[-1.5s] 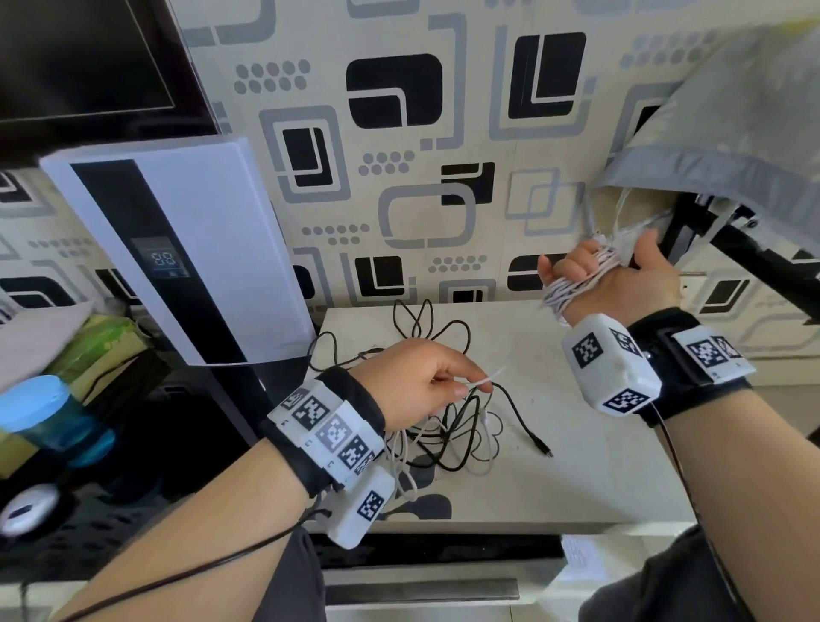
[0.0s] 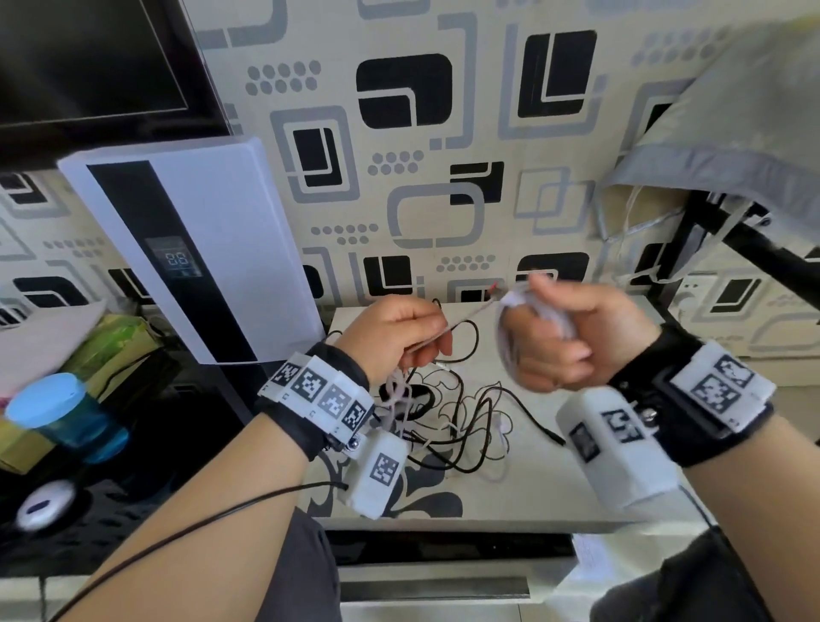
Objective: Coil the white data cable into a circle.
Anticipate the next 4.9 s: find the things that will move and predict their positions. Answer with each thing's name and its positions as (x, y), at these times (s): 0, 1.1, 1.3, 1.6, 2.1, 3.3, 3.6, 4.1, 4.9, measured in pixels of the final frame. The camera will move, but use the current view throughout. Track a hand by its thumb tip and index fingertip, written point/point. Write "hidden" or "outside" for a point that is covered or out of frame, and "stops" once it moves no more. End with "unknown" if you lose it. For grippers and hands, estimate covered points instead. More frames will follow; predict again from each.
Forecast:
white data cable: (512, 314) (592, 294) (595, 292) (620, 288) (572, 303) (617, 269) (594, 271) (483, 343) (469, 334)
left hand: (441, 319)/(446, 351) (407, 317)/(428, 314) (389, 327)/(433, 311) (381, 321)/(403, 318) (421, 366)/(426, 292) (463, 353)/(476, 354) (501, 360)/(529, 360) (468, 317)/(471, 315) (429, 293)/(435, 280)
right hand: (522, 278)/(543, 330) (641, 223)/(658, 259) (649, 220)/(662, 256) (682, 224)/(691, 259) (603, 223)/(621, 262) (694, 224)/(654, 235) (658, 221)/(604, 243) (492, 266)/(445, 341) (466, 322)/(501, 363)

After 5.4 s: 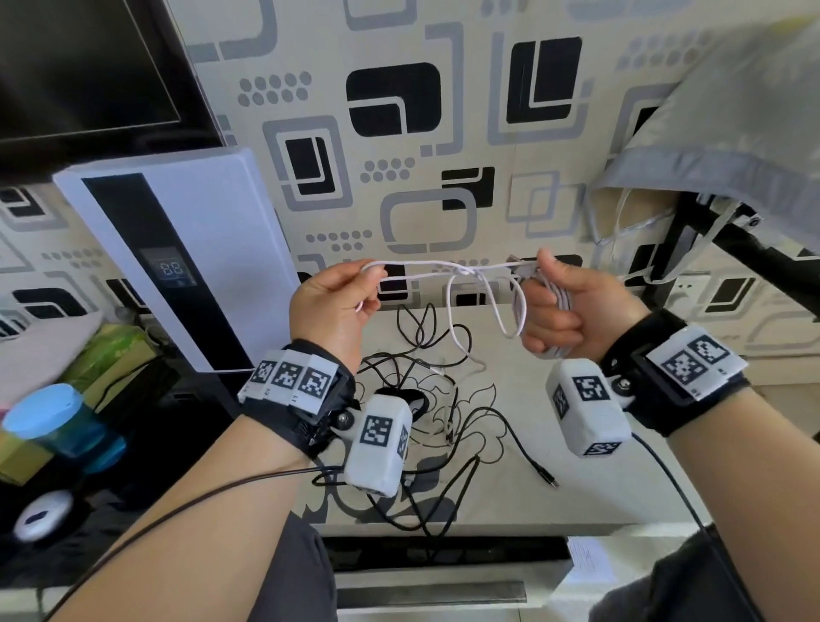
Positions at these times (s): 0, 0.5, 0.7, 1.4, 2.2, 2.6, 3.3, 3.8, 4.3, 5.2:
white data cable: (493, 289) (491, 317) (504, 315) (561, 301) (550, 305) (586, 286) (621, 273) (587, 274) (485, 337) (526, 314)
left hand: (376, 272)/(378, 265) (415, 291)/(426, 301) (429, 302)/(450, 307) (391, 302)/(397, 325) (435, 314)/(433, 336) (406, 312)/(422, 315) (451, 321)/(475, 320) (489, 385)/(519, 390) (436, 333)/(473, 308) (422, 315)/(413, 335)
right hand: (534, 250)/(546, 300) (519, 252)/(523, 298) (555, 248)/(557, 286) (605, 216)/(573, 243) (597, 221)/(537, 237) (663, 224)/(596, 215) (703, 240)/(639, 221) (678, 240)/(610, 246) (528, 254)/(448, 304) (553, 232)/(552, 287)

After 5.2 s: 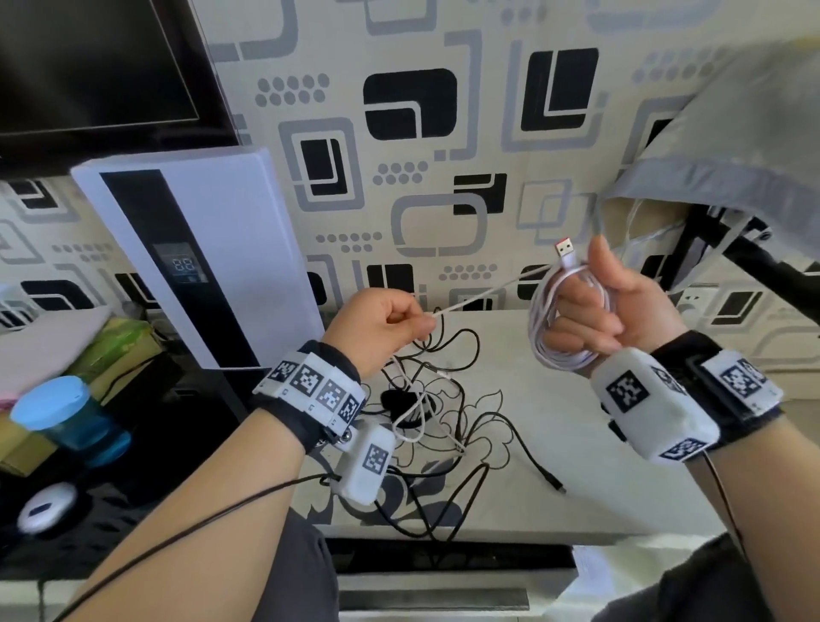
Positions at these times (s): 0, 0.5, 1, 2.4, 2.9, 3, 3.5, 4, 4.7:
white data cable: (541, 321) (573, 308) (595, 301) (520, 322) (594, 289) (597, 288) (571, 282) (470, 366) (513, 325)
left hand: (434, 318)/(425, 338) (408, 326)/(427, 319) (398, 297)/(417, 307) (469, 352)/(442, 276) (428, 309)/(432, 335) (438, 306)/(448, 331) (483, 347)/(502, 350) (459, 328)/(457, 333) (433, 296)/(427, 307)
right hand: (570, 240)/(569, 295) (624, 221)/(614, 272) (668, 227)/(651, 266) (536, 254)/(525, 312) (676, 211)/(653, 250) (684, 221)/(658, 252) (630, 231)/(562, 250) (474, 291)/(440, 375) (524, 269)/(542, 310)

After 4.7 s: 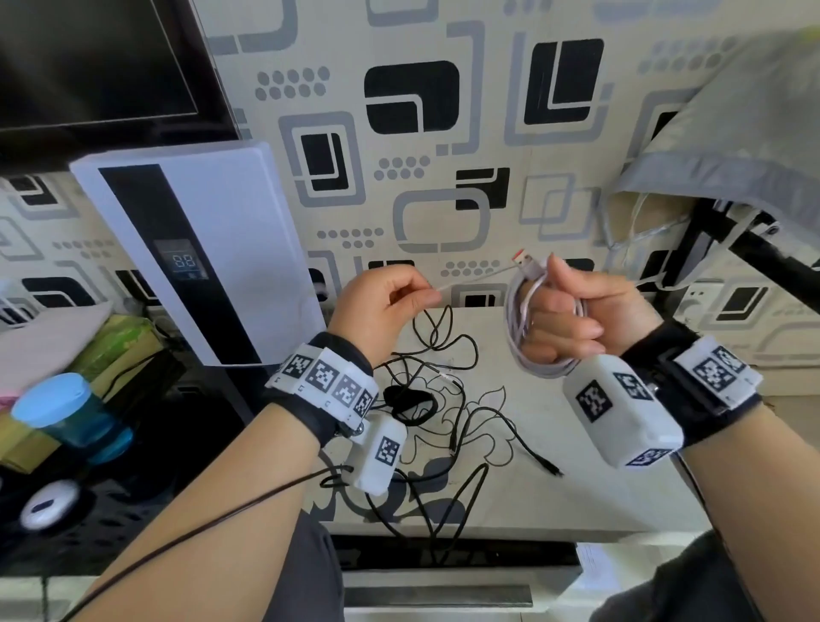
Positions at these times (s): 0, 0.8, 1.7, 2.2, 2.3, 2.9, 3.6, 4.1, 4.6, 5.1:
white data cable: (518, 321) (631, 280) (527, 314) (461, 360) (472, 358) (543, 326) (622, 289) (617, 290) (593, 291) (537, 312)
left hand: (436, 292)/(430, 303) (416, 300)/(420, 317) (481, 324)/(487, 328) (441, 318)/(439, 320) (439, 331)/(433, 328) (410, 301)/(423, 312) (463, 350)/(464, 375) (481, 358)/(483, 380) (518, 376)/(519, 392) (509, 370)/(515, 385)
right hand: (529, 263)/(548, 305) (709, 220)/(697, 252) (567, 245)/(512, 291) (443, 377)/(481, 400) (456, 369)/(495, 395) (568, 253)/(578, 314) (701, 229)/(683, 262) (698, 237)/(666, 265) (659, 230)/(611, 265) (551, 255)/(523, 292)

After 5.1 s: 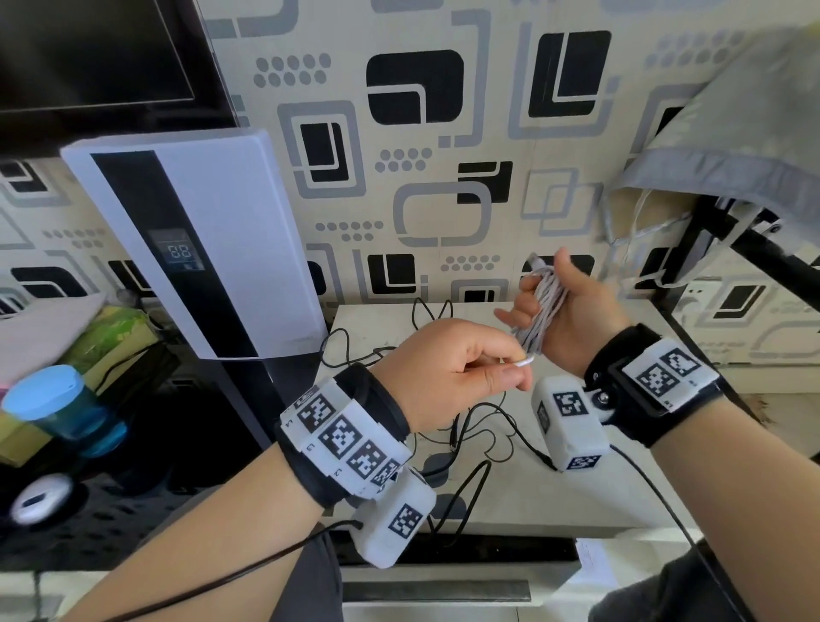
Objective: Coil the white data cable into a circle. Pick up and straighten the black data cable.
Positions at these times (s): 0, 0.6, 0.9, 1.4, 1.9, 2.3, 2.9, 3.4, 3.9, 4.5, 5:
white data cable: (543, 308) (474, 363) (481, 354) (515, 336) (513, 331) (500, 306) (502, 315) (482, 334) (481, 334) (487, 328) (564, 306)
left hand: (515, 366)/(521, 381) (472, 314)/(466, 325) (479, 300)/(478, 320) (468, 276)/(514, 295) (493, 299)/(486, 287) (478, 283)/(473, 275) (502, 307)/(477, 287) (490, 308)/(483, 303) (474, 284)/(464, 315) (471, 282)/(462, 306) (459, 275)/(470, 293)
right hand: (557, 250)/(528, 287) (482, 293)/(469, 391) (468, 316)/(489, 368) (503, 275)/(519, 320) (508, 271)/(461, 294) (445, 354)/(433, 326) (463, 389)/(450, 379) (438, 407)/(458, 397) (440, 359)/(438, 358) (448, 361)/(454, 354) (551, 334)/(563, 339)

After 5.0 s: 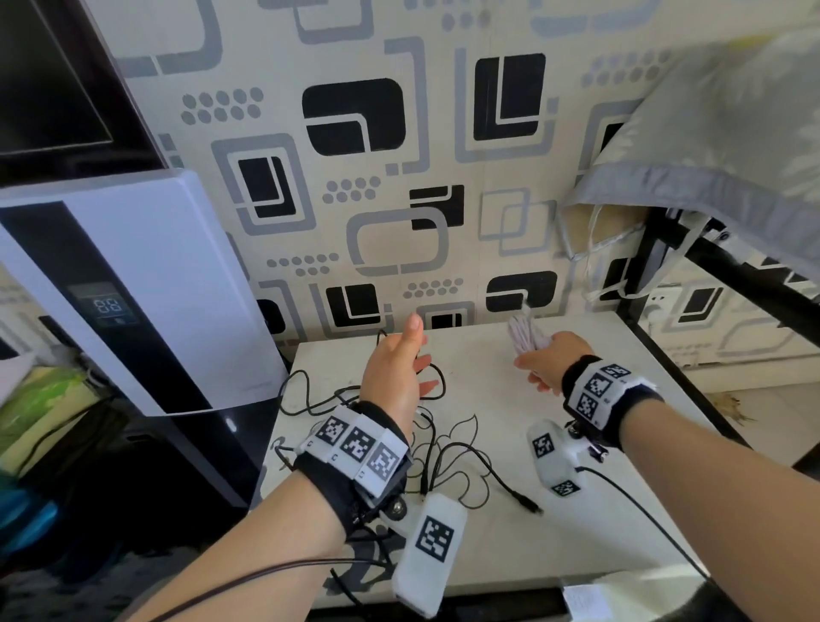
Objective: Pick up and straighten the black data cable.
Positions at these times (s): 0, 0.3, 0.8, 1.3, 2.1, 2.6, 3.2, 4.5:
white data cable: (525, 336) (539, 349) (557, 352) (568, 368) (568, 368) (568, 368) hidden hidden
black data cable: (448, 462) (448, 462) (448, 462) (448, 462) (448, 462) (448, 462) (408, 439) (460, 389)
left hand: (412, 312)/(426, 329) (414, 314)/(435, 332) (399, 313)/(426, 332) (377, 308)/(406, 326) (350, 306)/(385, 329) (351, 309)/(384, 340) (373, 365)/(382, 375) (380, 357)/(349, 335)
right hand: (518, 360)/(532, 364) (534, 366)/(548, 369) (522, 390)/(585, 359) (488, 377)/(523, 346) (447, 420)/(464, 431) (447, 413)/(466, 413) (454, 328)/(446, 345) (523, 288)/(495, 266)

